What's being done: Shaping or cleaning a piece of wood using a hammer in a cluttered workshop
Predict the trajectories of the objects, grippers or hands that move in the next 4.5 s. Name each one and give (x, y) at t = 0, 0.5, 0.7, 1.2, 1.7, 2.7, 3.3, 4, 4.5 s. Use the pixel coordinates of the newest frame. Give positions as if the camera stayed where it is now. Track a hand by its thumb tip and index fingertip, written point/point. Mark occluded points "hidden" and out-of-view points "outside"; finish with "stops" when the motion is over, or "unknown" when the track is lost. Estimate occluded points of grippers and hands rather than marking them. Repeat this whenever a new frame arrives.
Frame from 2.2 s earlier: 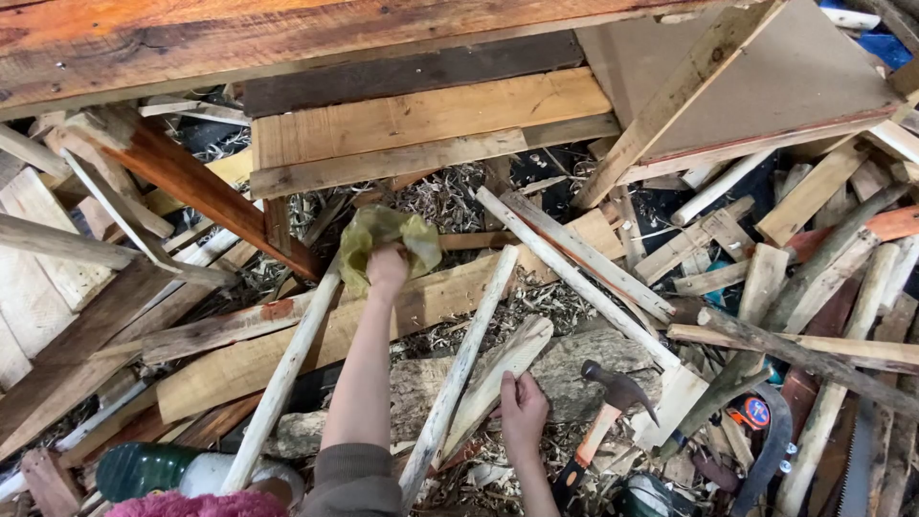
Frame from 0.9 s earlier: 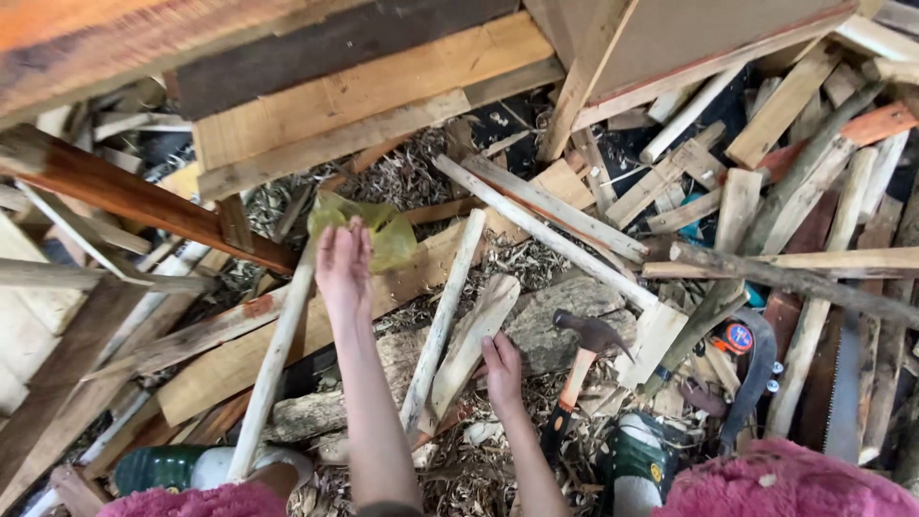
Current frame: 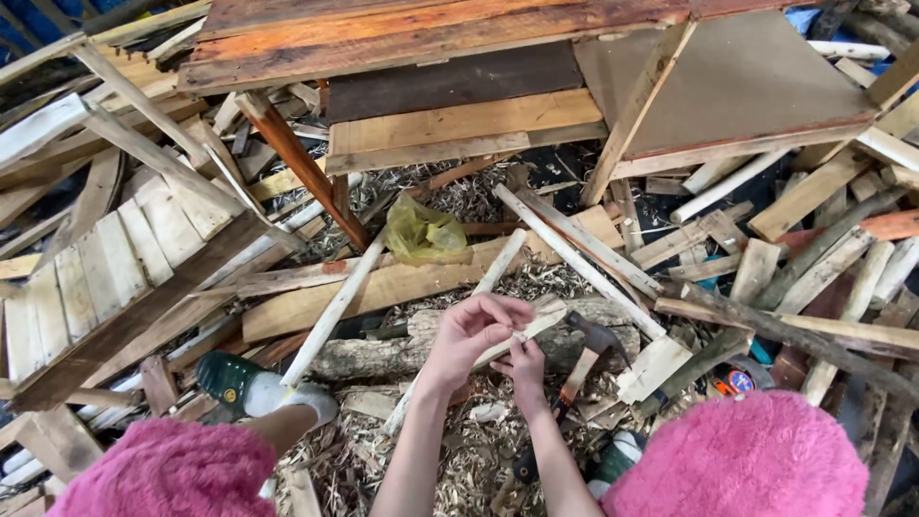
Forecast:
short flat pale wooden slat: (514, 336) (505, 346) (502, 348) (516, 354) (527, 358) (472, 333) (452, 337) (449, 329) (448, 330)
peeled white round stick: (481, 292) (481, 292) (481, 292) (481, 292) (456, 314) (412, 263) stops
left hand: (515, 331)/(512, 329) (419, 387)/(472, 381) (401, 353)/(446, 343) (438, 268)/(458, 261) (423, 341)/(433, 348) (465, 291)/(470, 288) (498, 298)/(499, 293) (512, 298)/(511, 293) (510, 296)/(512, 288)
right hand: (516, 337)/(512, 332) (518, 346)/(520, 336) (515, 344)/(517, 335) (519, 344)/(521, 338) (535, 362)/(538, 362) (482, 340)/(480, 334) (479, 350)/(471, 354) (474, 340)/(467, 343) (476, 338)/(470, 346)

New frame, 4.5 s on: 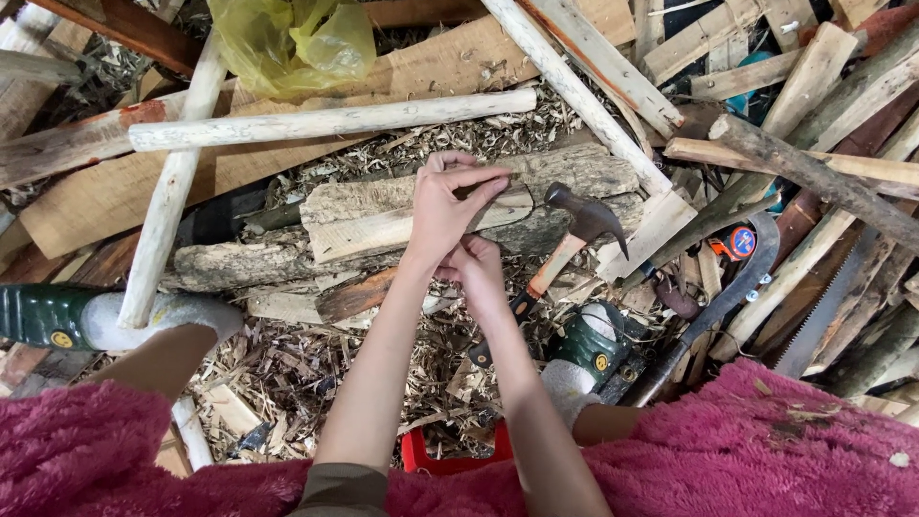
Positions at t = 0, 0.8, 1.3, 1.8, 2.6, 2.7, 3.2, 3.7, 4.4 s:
short flat pale wooden slat: (409, 227) (414, 231) (421, 226) (433, 225) stops
claw hammer with orange and black handle: (553, 267) (554, 267) (563, 267) (608, 281) (574, 263) (583, 262) (559, 270) (575, 267) (571, 281)
left hand: (501, 187)/(504, 175) (508, 191)/(505, 176) (518, 194)/(512, 181) (527, 194)/(522, 182) stops
right hand: (448, 236)/(441, 244) (527, 296)/(543, 312) (540, 271)/(533, 278) (584, 298)/(597, 226) (557, 285)/(553, 224) (560, 283)/(562, 217) (539, 292)/(532, 224) (541, 278)/(543, 226) (534, 290)/(535, 240)

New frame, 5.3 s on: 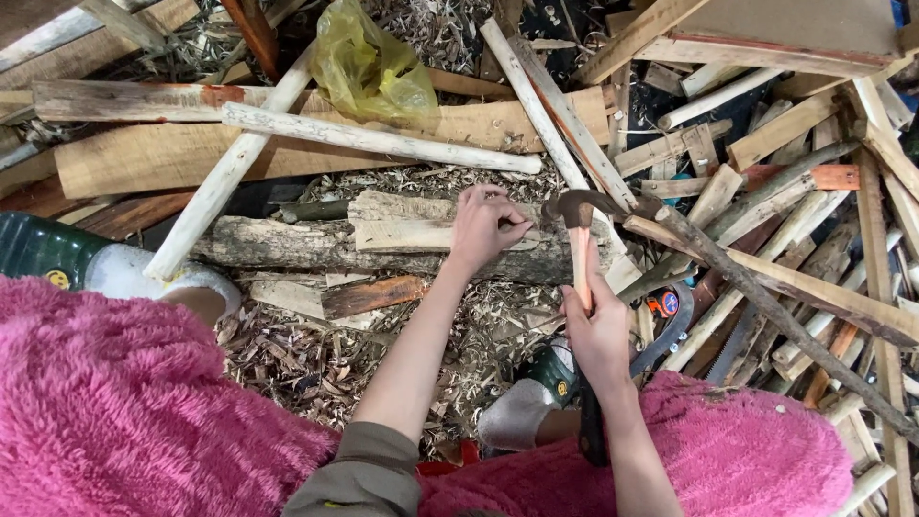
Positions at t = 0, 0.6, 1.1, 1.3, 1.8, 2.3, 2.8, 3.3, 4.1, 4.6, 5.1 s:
claw hammer with orange and black handle: (583, 287) (570, 281) (562, 285) (571, 276) (569, 279) (564, 285) (577, 277) (576, 288) (598, 289) (595, 268) (584, 266)
left hand: (524, 228)/(521, 225) (525, 229)/(521, 224) (525, 230)/(521, 228) (527, 228)/(522, 226) (526, 230)/(520, 229) (525, 232)/(520, 231) (527, 231)/(521, 230) (527, 233)/(520, 226) (457, 198)/(442, 181) (455, 203)/(444, 201) (454, 202)/(444, 200)
right hand: (568, 289)/(586, 251) (557, 286)/(566, 237) (546, 283)/(546, 265) (557, 277)/(556, 244) (548, 281)/(554, 257) (549, 282)/(551, 261) (553, 284)/(558, 263) (556, 288)/(565, 259) (585, 298)/(586, 240) (583, 272)/(581, 220) (571, 268)/(572, 225)

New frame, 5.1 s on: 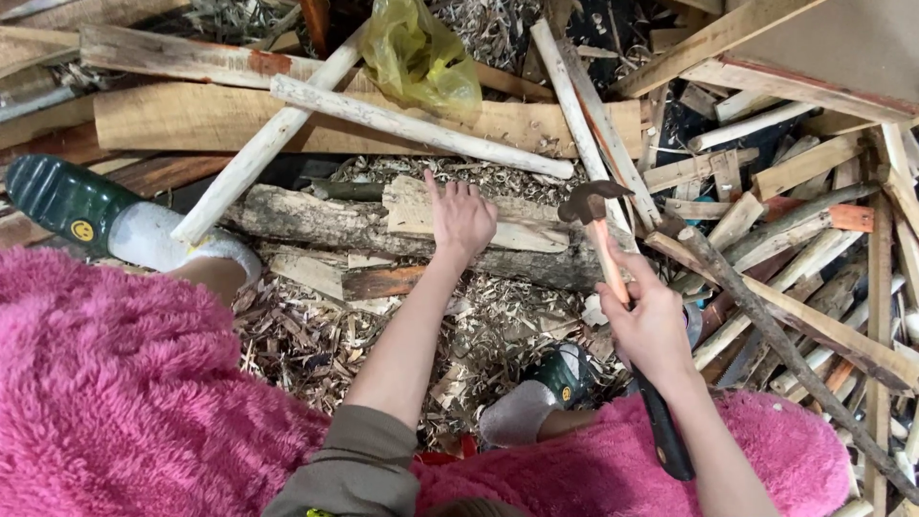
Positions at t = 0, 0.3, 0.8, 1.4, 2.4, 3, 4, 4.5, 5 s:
short flat pale wooden slat: (478, 230) (478, 232) (479, 228) (478, 227) (473, 223) (476, 219) (475, 216) stops
claw hammer with orange and black handle: (617, 287) (623, 286) (611, 290) (632, 289) (605, 303) (626, 293) (624, 288) (613, 287) (592, 295)
right hand: (603, 288)/(609, 244) (607, 283)/(613, 240) (598, 281)/(600, 243) (607, 282)/(613, 258) (602, 296)/(606, 262) (606, 295)/(620, 251) (604, 289)/(613, 244) (598, 286)/(609, 252) (578, 291)/(582, 265)

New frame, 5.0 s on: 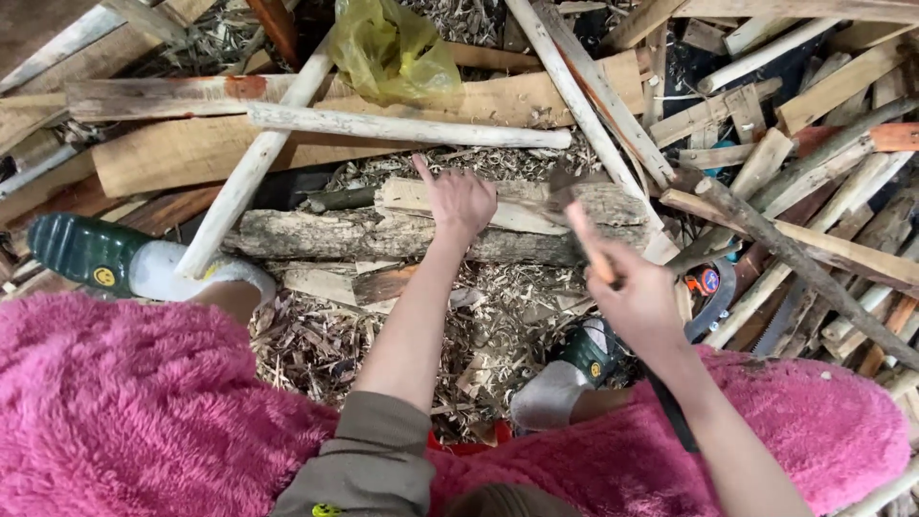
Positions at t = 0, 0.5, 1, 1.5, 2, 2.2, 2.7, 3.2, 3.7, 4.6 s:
short flat pale wooden slat: (475, 207) (474, 212) (471, 208) (479, 210) (481, 204) (481, 201) (480, 199) (477, 197) (476, 192) (517, 188)
claw hammer with orange and black handle: (606, 271) (643, 263) (601, 267) (593, 255) stops
left hand: (480, 183)/(465, 184) (480, 186)/(466, 186) (475, 181)/(466, 172) (472, 181)/(463, 163) (507, 167)/(511, 167) (518, 169)/(518, 165) (509, 162)/(508, 162) (502, 150)/(499, 148) (476, 148)/(462, 147) (440, 142)/(438, 132)
right hand: (589, 270)/(589, 242) (627, 254)/(649, 222) (584, 279)/(628, 249) (542, 233)/(569, 210) (551, 224)/(561, 212) (549, 223)/(560, 212) (547, 222)/(559, 210) (542, 219)/(554, 211) (525, 224)/(524, 223) (473, 233)/(470, 230)

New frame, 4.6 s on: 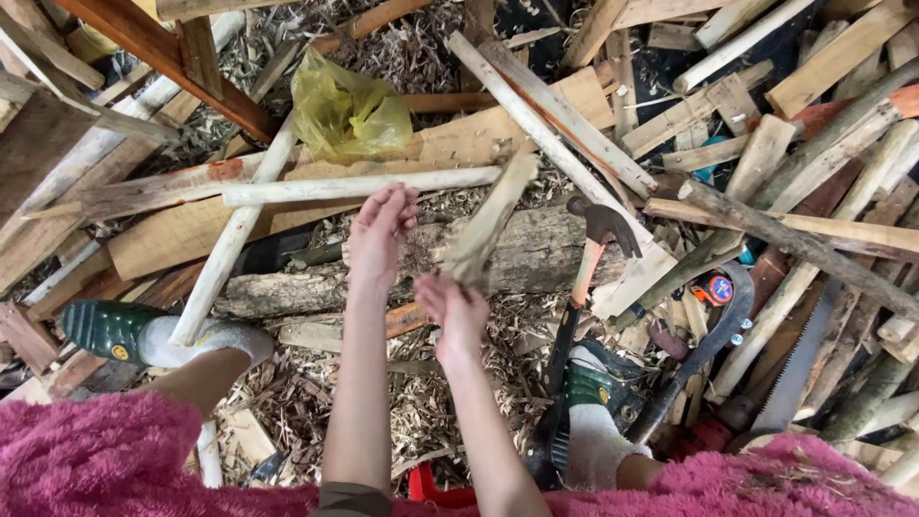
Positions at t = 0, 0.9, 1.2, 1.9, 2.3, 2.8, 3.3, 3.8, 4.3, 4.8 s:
short flat pale wooden slat: (488, 223) (507, 183) (523, 183) (532, 180) (528, 178) (520, 176) (482, 197) (435, 204) (442, 189) (442, 185)
small metal nail: hidden (493, 220) (486, 208) (452, 204) (453, 205) (463, 206) hidden hidden hidden hidden
left hand: (400, 191)/(400, 181) (487, 228)/(488, 226) (475, 218)/(478, 217) (445, 211)/(449, 210) (445, 209)/(451, 208) (457, 210)/(459, 209) (381, 187)/(386, 184) (443, 225)/(443, 220) (464, 241)/(460, 239) (466, 239)/(462, 237)
right hand: (447, 275)/(446, 272) (504, 258)/(502, 260) (531, 255)/(533, 259) (558, 253)/(558, 257) (545, 250)/(546, 255) (536, 247)/(541, 257) (458, 283)/(465, 291) (450, 283)/(451, 288) (460, 269)/(459, 278) (459, 267)/(457, 273)

